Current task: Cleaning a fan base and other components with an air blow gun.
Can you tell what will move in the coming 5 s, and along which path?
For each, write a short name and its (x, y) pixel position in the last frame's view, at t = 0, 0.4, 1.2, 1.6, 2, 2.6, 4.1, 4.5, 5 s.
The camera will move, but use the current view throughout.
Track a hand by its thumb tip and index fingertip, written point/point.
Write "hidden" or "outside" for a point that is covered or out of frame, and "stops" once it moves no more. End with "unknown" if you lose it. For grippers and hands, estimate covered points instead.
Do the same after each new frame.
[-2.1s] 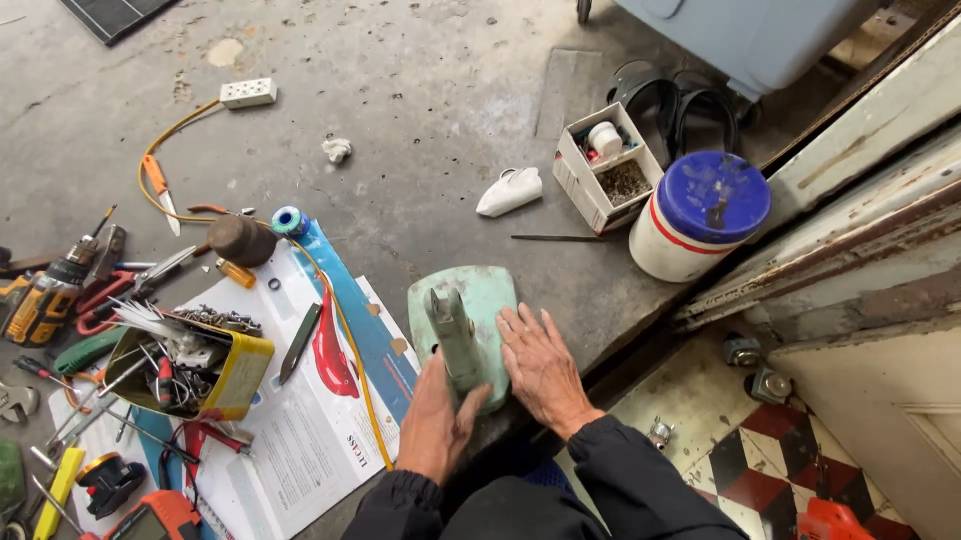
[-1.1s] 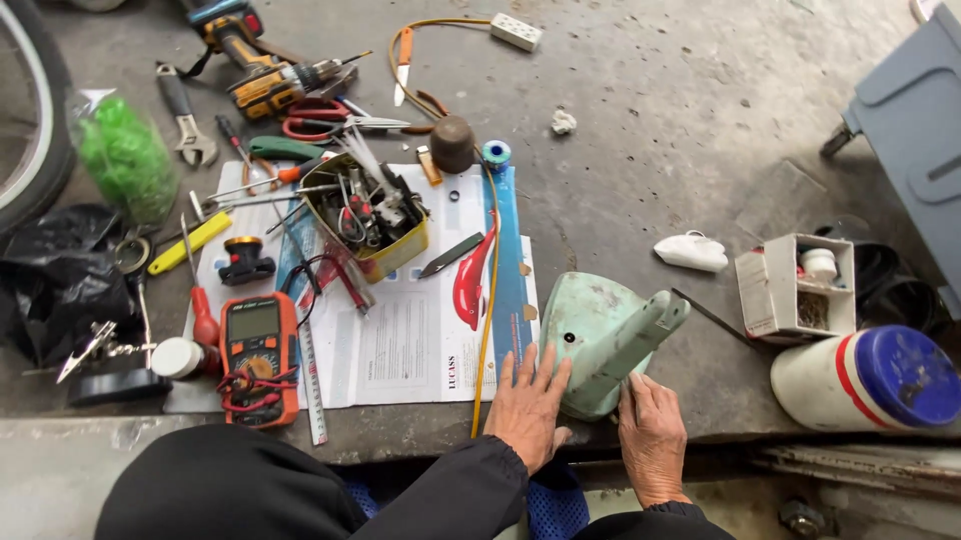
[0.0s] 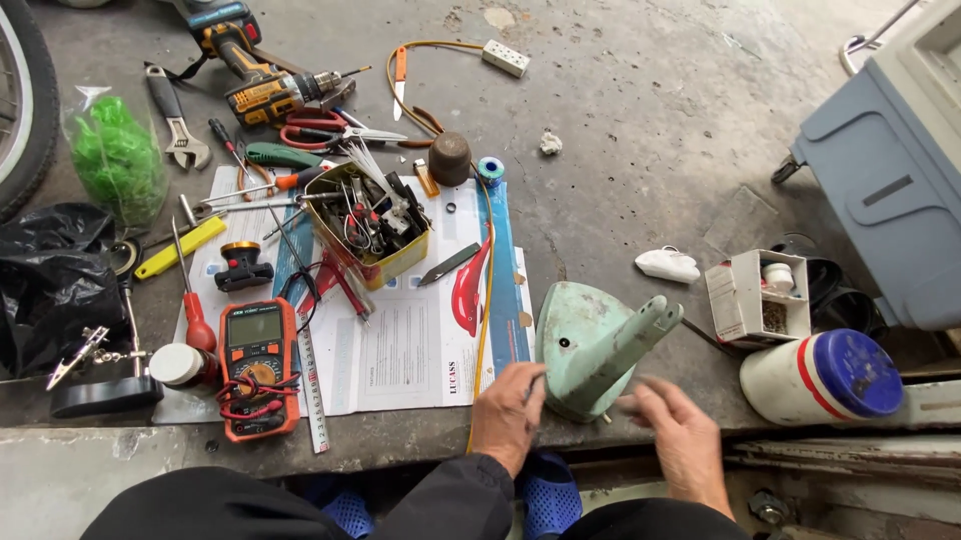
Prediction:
left hand: (540, 381)/(549, 371) (550, 358)/(557, 341) (536, 402)/(559, 341) (532, 401)/(553, 344) (550, 401)/(570, 350) (566, 384)/(581, 345) (555, 338)/(572, 303) (565, 344)/(582, 310) (583, 356)/(602, 324)
right hand: (633, 391)/(633, 377) (605, 332)/(616, 325) (602, 339)/(619, 320) (604, 337)/(618, 321) (620, 335)/(639, 321) (617, 342)/(625, 342) (614, 344)/(622, 342) stops

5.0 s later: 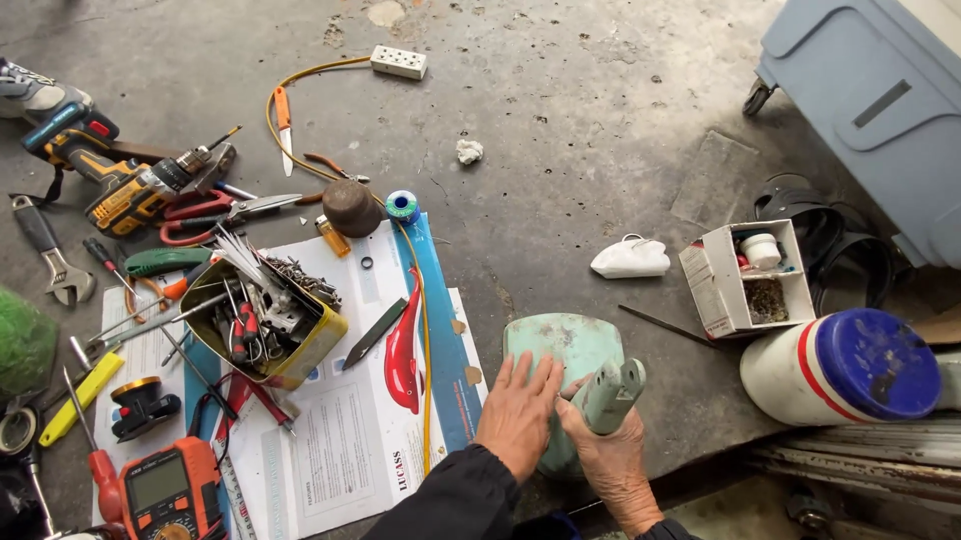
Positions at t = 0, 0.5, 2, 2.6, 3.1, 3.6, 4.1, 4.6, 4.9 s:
pale green fan base: (569, 384) (568, 392) (605, 405) stops
left hand: (547, 401)/(560, 357) (515, 402)/(558, 351) (588, 398)/(573, 372) stops
right hand: (560, 404)/(569, 395) (557, 415)/(574, 386) (582, 435)/(611, 392) (578, 423)/(617, 385) (580, 442)/(620, 397) (573, 462)/(614, 420) (569, 443)/(604, 400) (576, 425)/(607, 387) (584, 428)/(613, 388)

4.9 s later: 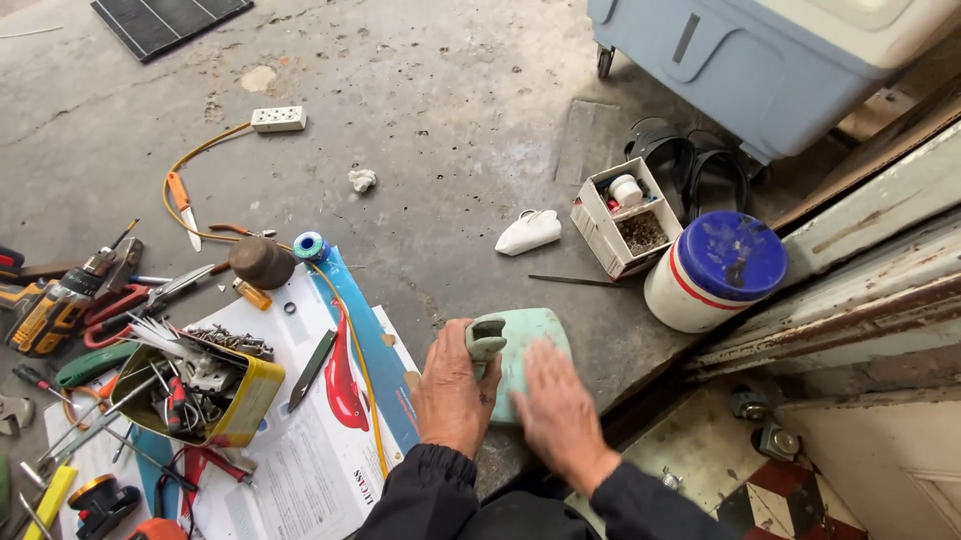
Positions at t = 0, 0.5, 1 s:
left hand: (495, 355)/(479, 336) (491, 362)/(462, 346) (477, 383)/(442, 340)
right hand: (514, 389)/(529, 345) (576, 318)/(580, 289) (576, 311)/(581, 285)

